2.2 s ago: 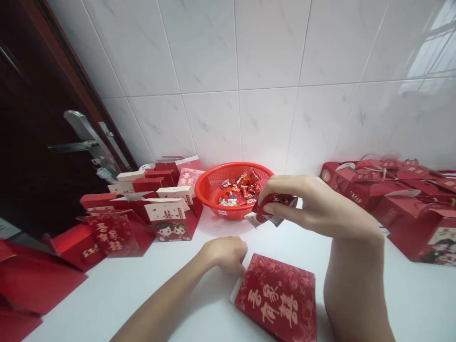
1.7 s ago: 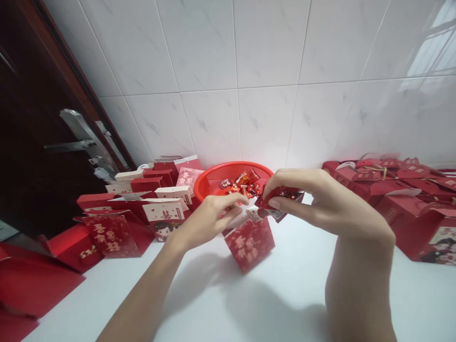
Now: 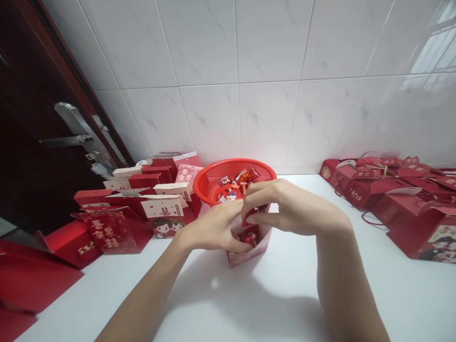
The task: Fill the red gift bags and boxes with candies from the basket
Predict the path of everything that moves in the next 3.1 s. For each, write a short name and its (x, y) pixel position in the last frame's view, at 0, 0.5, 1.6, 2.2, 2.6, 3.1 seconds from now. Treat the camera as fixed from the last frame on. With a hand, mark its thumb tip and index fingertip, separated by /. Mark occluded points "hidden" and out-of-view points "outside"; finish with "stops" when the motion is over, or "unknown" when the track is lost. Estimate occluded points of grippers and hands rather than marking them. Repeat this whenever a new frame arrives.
red gift bag with gold characters: (249, 246) (251, 246) (268, 239) (256, 249) (252, 245) (249, 236)
handful of red-wrapped candies: (253, 226) (250, 236) hidden hidden hidden hidden
left hand: (247, 243)/(246, 230) (245, 238)/(263, 221) (245, 231)/(271, 214) (241, 227)/(264, 218) (253, 245)/(263, 212) (239, 217)/(248, 214)
right hand: (254, 217)/(248, 228) (253, 211)/(248, 210) (282, 220)/(272, 226) (271, 218)/(266, 218) (268, 231)/(256, 210) (268, 211)/(265, 213)

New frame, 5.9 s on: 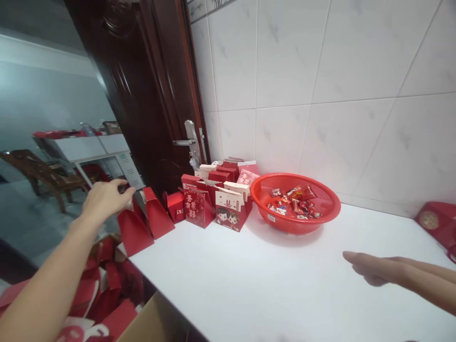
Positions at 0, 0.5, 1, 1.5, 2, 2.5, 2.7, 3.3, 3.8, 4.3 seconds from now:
red gift box with handle slot: (134, 231) (169, 232) (209, 234) (283, 250) (293, 277) (290, 273) stops

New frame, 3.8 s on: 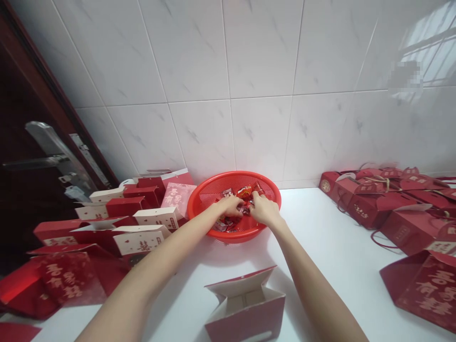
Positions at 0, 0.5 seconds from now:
left hand: (242, 217)/(242, 211) (257, 195)/(259, 195)
right hand: (252, 204)/(252, 198) (261, 188)/(262, 180)

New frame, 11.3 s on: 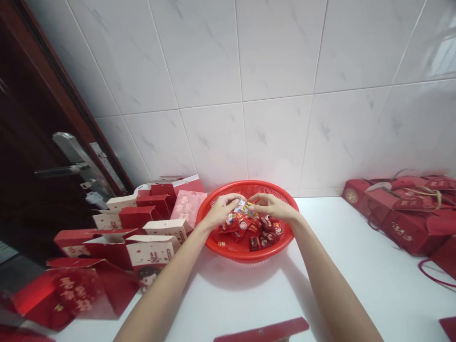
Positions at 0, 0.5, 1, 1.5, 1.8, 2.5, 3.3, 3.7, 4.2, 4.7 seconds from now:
handful of mixed wrapped candies: (246, 206) (254, 204) (256, 201) (262, 195) (261, 194) (264, 197) stops
left hand: (241, 200)/(246, 201) (241, 234)/(242, 225) (242, 228)/(242, 227) (245, 220)/(245, 216) (255, 194)/(252, 194) (234, 216)/(235, 211) (244, 214)/(253, 211) (240, 210)/(251, 202) (231, 202)/(238, 199) (238, 213)/(240, 212)
right hand: (248, 209)/(249, 208) (258, 208)/(263, 203) (259, 206)/(264, 201) (264, 199)/(266, 195) (260, 195)/(265, 194) (263, 198)/(263, 197) stops

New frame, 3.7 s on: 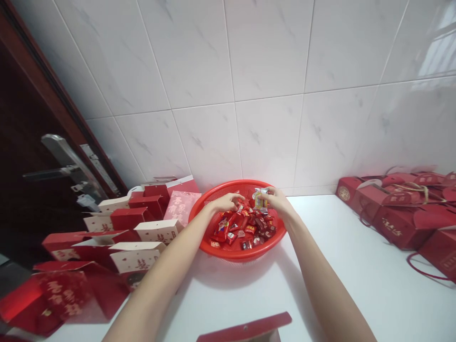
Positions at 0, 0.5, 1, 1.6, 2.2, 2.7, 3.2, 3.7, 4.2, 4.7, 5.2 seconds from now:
handful of mixed wrapped candies: (261, 199) (261, 199) (260, 198) (260, 196) (260, 194) (257, 189) (257, 186) (255, 187) (257, 196) (261, 194) (265, 191)
left hand: (234, 210)/(246, 201) (226, 202)/(233, 199) (233, 213)/(235, 212) (236, 218)/(236, 213) (243, 193)/(243, 182) (250, 185)/(246, 177) (244, 183)/(238, 177) (237, 236)/(234, 240) (235, 238)/(229, 227) (248, 231)/(252, 227) (260, 247)/(274, 232)
right hand: (258, 196)/(258, 194) (258, 195)/(259, 194) (258, 196)/(259, 194) (257, 194)/(259, 192) (257, 189)/(258, 188) (258, 183)/(256, 182) (257, 182)/(253, 178) (254, 181)/(253, 179) (250, 192)/(253, 191) (256, 188)/(259, 187) (260, 184)/(264, 185)

